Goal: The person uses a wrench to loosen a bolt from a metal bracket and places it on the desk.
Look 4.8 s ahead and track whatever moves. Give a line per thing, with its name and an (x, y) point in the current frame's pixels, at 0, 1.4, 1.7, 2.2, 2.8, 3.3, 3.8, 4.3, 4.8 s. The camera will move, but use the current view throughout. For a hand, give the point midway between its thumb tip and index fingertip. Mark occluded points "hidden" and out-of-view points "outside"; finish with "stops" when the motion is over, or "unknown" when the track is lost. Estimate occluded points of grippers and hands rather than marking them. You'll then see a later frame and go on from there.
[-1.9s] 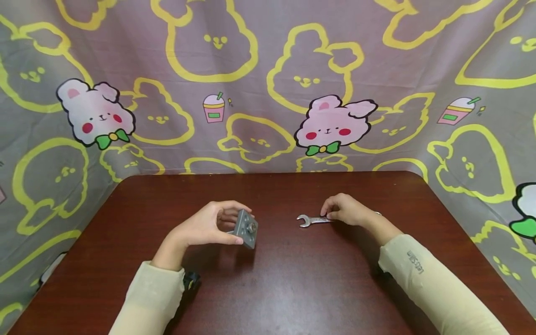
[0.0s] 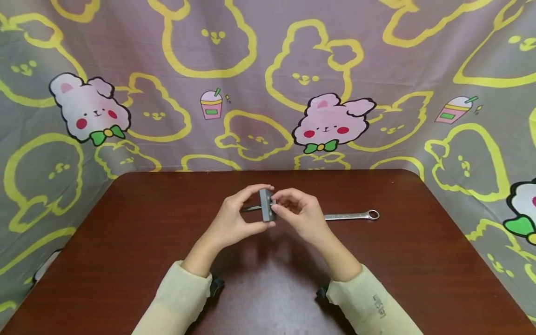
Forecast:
right hand: (272, 204) (279, 208) (277, 206) (277, 208) (279, 207) (279, 205) (280, 209) stops

